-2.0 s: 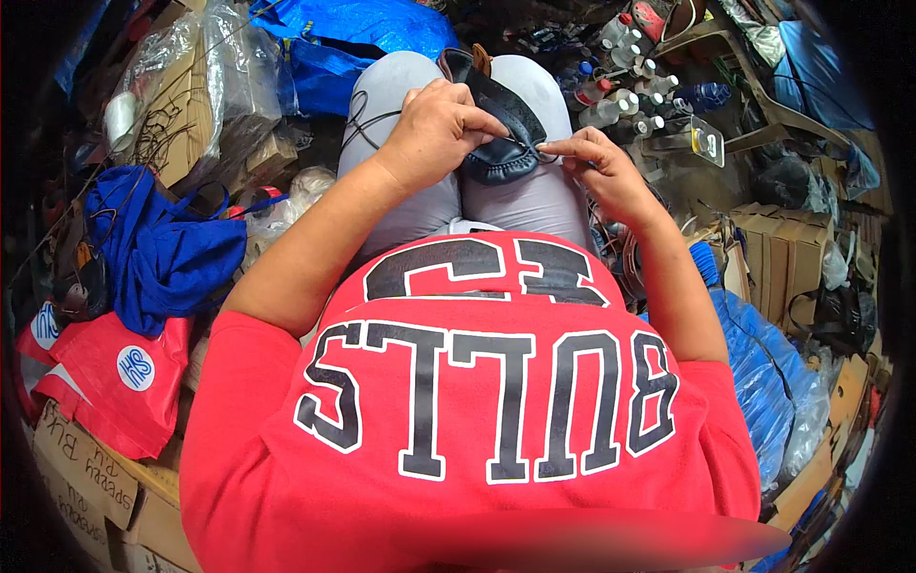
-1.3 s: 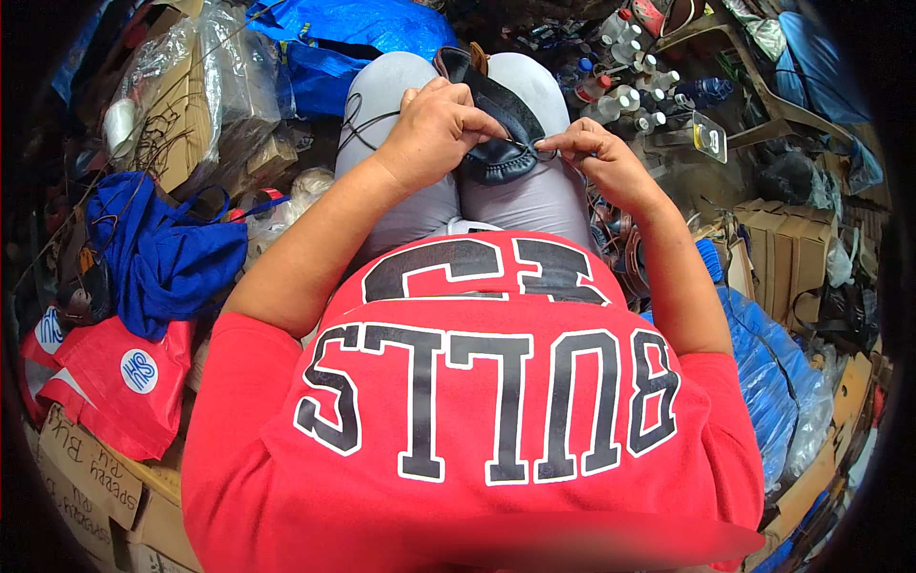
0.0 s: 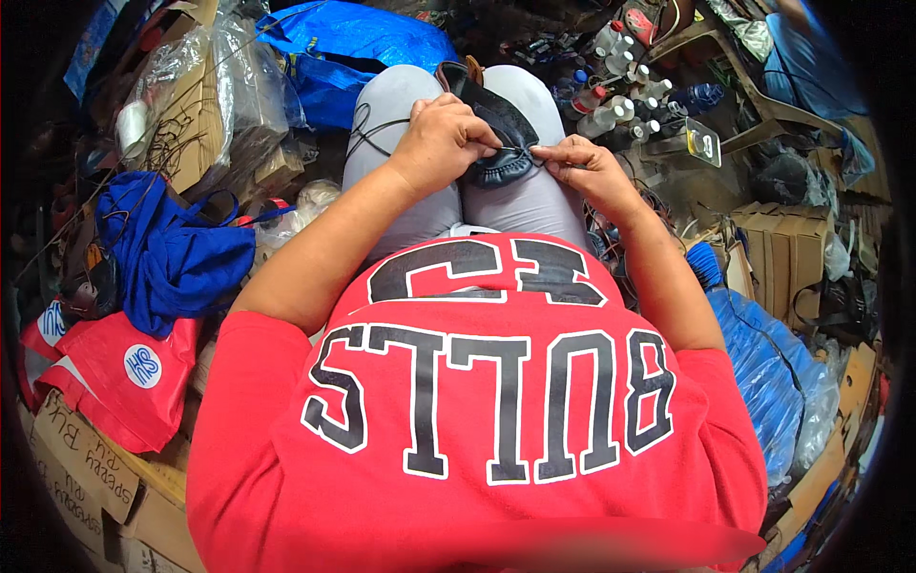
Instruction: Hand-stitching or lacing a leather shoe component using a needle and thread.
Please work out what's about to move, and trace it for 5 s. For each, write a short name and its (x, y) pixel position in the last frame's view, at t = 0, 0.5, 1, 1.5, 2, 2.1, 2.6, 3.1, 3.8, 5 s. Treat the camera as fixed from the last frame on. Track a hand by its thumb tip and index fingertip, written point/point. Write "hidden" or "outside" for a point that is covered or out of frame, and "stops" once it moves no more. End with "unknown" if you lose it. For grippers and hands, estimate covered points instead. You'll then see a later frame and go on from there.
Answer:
black stitching thread with needles: (518, 149) (523, 149) (524, 153) (546, 161) (554, 157) (557, 157) (517, 153) (499, 145) (501, 136) (488, 148)
left hand: (484, 152)/(493, 144) (502, 155)/(502, 143) (501, 153)/(505, 150) (503, 147)/(502, 144) (503, 154)/(504, 149) (508, 155)/(510, 148) (453, 146)/(459, 146) (295, 16)/(329, 31) unknown
right hand: (548, 172)/(531, 153) (542, 165)/(531, 147) (532, 160)/(537, 158) (577, 188)/(581, 183) (593, 145)/(600, 140) (589, 127)/(595, 119) (561, 161)/(561, 161) (657, 72)/(641, 73) (741, 288)/(743, 282) (558, 158)/(571, 175)

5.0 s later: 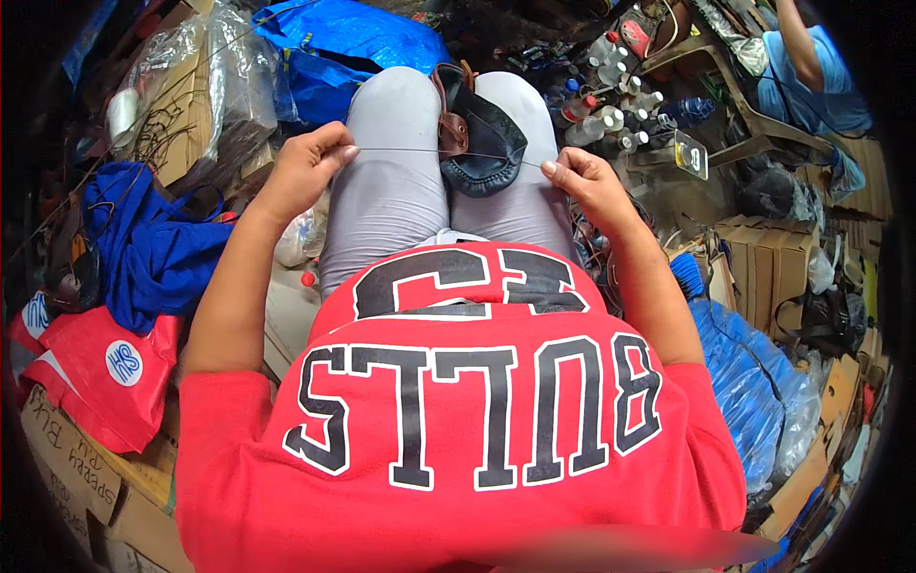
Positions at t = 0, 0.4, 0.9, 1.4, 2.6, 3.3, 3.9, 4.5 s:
black stitching thread with needles: (479, 155) (532, 155) (530, 160) (521, 164) (494, 163) (524, 157) (493, 151) (512, 167)
left hand: (349, 147)/(348, 150) (491, 147)/(507, 131) (514, 157)/(516, 152) (501, 164)/(522, 160) (434, 179)/(441, 155) (384, 52)/(384, 95) (454, 173)/(471, 121) (486, 195)/(483, 176)
right hand: (548, 168)/(560, 185) (560, 147)/(553, 135) (546, 165)/(542, 157) (541, 181)/(530, 168) (542, 176)/(542, 162) (625, 158)/(614, 176) (502, 158)/(517, 152) (530, 149)/(556, 151)

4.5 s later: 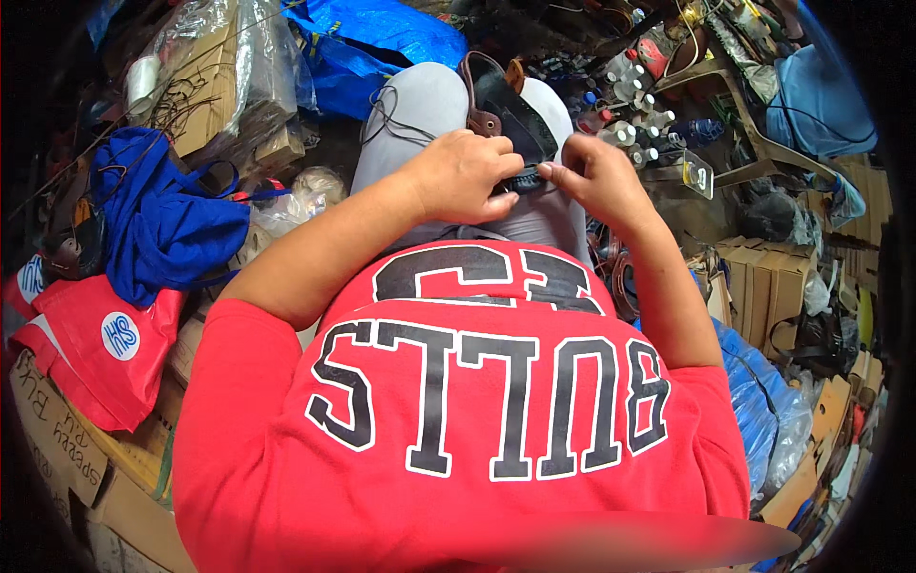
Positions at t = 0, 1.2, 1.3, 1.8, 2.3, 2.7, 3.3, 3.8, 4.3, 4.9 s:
black stitching thread with needles: (534, 169) (551, 172) (550, 172) (551, 171) (553, 169) (554, 172) (549, 167) (549, 168) (550, 167) (504, 143)
left hand: (508, 194)/(507, 175) (533, 153)/(543, 150) (531, 153)/(545, 152) (529, 154)/(548, 153) (532, 160)/(547, 154) (530, 163)/(548, 159) (528, 159)/(545, 154) (525, 160)/(544, 155) (529, 162)/(545, 156) (391, 81)/(393, 74)
right hand: (553, 154)/(577, 157) (582, 180)/(569, 170) (582, 179)/(568, 169) (572, 185)/(563, 174) (587, 180)/(561, 167) (574, 187)/(558, 173) (567, 179)/(557, 165) (576, 186)/(562, 169) (572, 179)/(559, 168) (564, 192)/(552, 175)

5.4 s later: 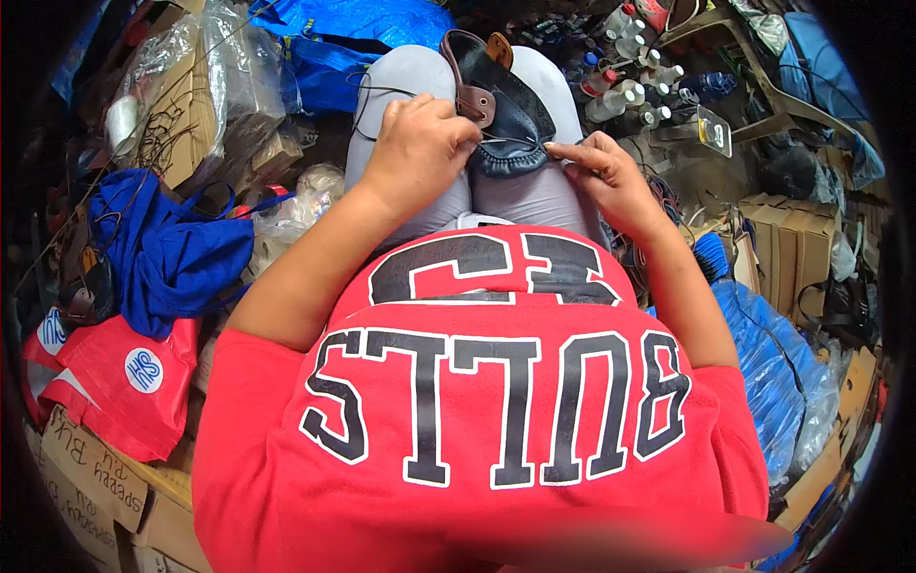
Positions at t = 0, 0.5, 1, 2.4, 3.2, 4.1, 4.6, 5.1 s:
black stitching thread with needles: (515, 143) (531, 142) (535, 142) (551, 138) (537, 136) (513, 139) (512, 132) (554, 128)
left hand: (463, 141)/(474, 134) (491, 134)/(509, 132) (504, 134)/(519, 131) (505, 136)/(506, 133) (501, 140)/(506, 137) (405, 150)/(401, 148) (96, 180)/(89, 180) (532, 135)/(538, 118)
right hand: (573, 176)/(551, 152) (593, 163)/(552, 145) (584, 161)/(549, 144) (570, 144)/(568, 138) (565, 149)/(562, 149) (614, 164)/(597, 159) (758, 274)/(762, 271) (574, 131)/(569, 118)

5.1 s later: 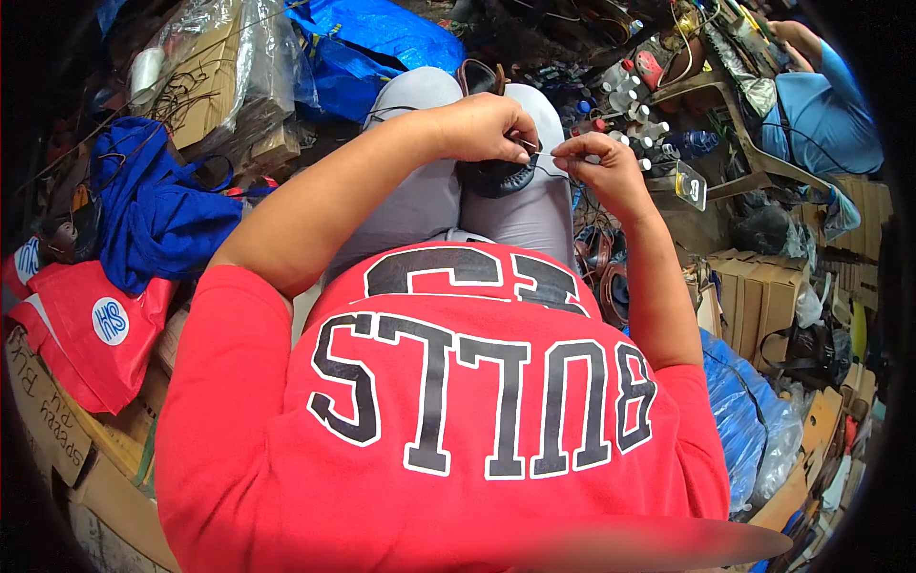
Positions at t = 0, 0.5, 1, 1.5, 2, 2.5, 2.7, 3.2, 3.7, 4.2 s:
black and brown leather shoe upper: (498, 138) (499, 139) (499, 139) (492, 140) (498, 135) (498, 135) (498, 135) (498, 135) (491, 133) (501, 110)
black stitching thread with needles: (542, 160) (536, 169) (533, 175) (525, 180) (525, 174) (525, 163) (531, 163) (538, 170) (521, 167) (537, 159)
left hand: (522, 164)/(529, 150) (520, 164)/(530, 159) (505, 172)/(532, 176) (494, 178)/(520, 181) (484, 151)/(485, 135) (431, 61)/(433, 77) (398, 30)/(392, 73) (311, 86)/(314, 63) (469, 84)/(448, 73) (504, 182)/(498, 155)
right hand: (560, 166)/(557, 154) (543, 181)/(541, 170) (552, 188)/(542, 177) (553, 181)/(532, 180) (563, 156)/(551, 161) (626, 132)/(601, 130) (624, 141)/(617, 182) (635, 193)/(640, 167) (521, 169)/(529, 175) (548, 147)/(544, 152)

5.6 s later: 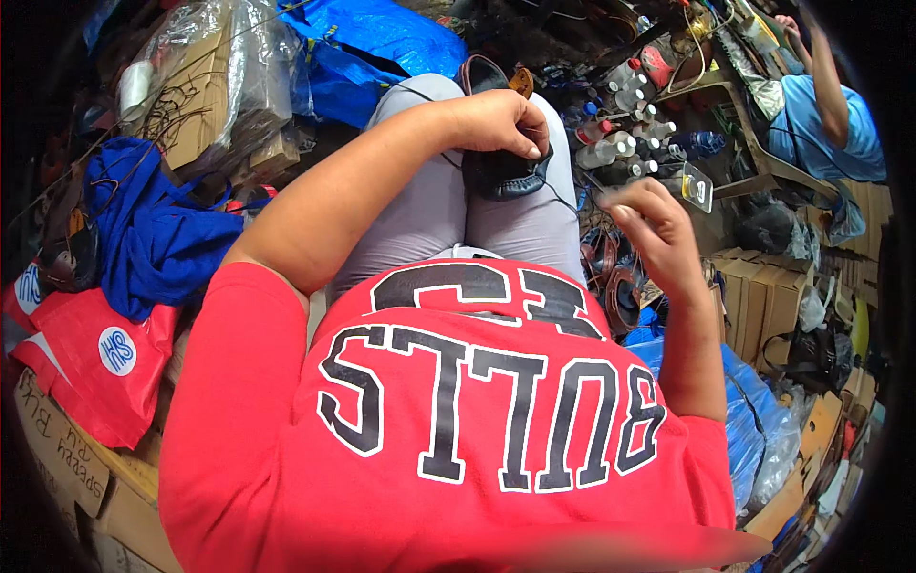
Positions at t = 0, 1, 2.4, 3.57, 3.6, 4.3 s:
black stitching thread with needles: (555, 189) (549, 188) (538, 172) stops
left hand: (535, 158)/(534, 152) (523, 158)/(544, 158) (474, 118)/(509, 107) (505, 164)/(519, 162) (508, 161)/(521, 159) (512, 172)/(506, 166)
right hand: (615, 212)/(612, 207) (572, 194)/(560, 177) (569, 197)/(555, 179) (581, 200)/(547, 178) (581, 199)/(547, 177) (547, 184)/(540, 169)

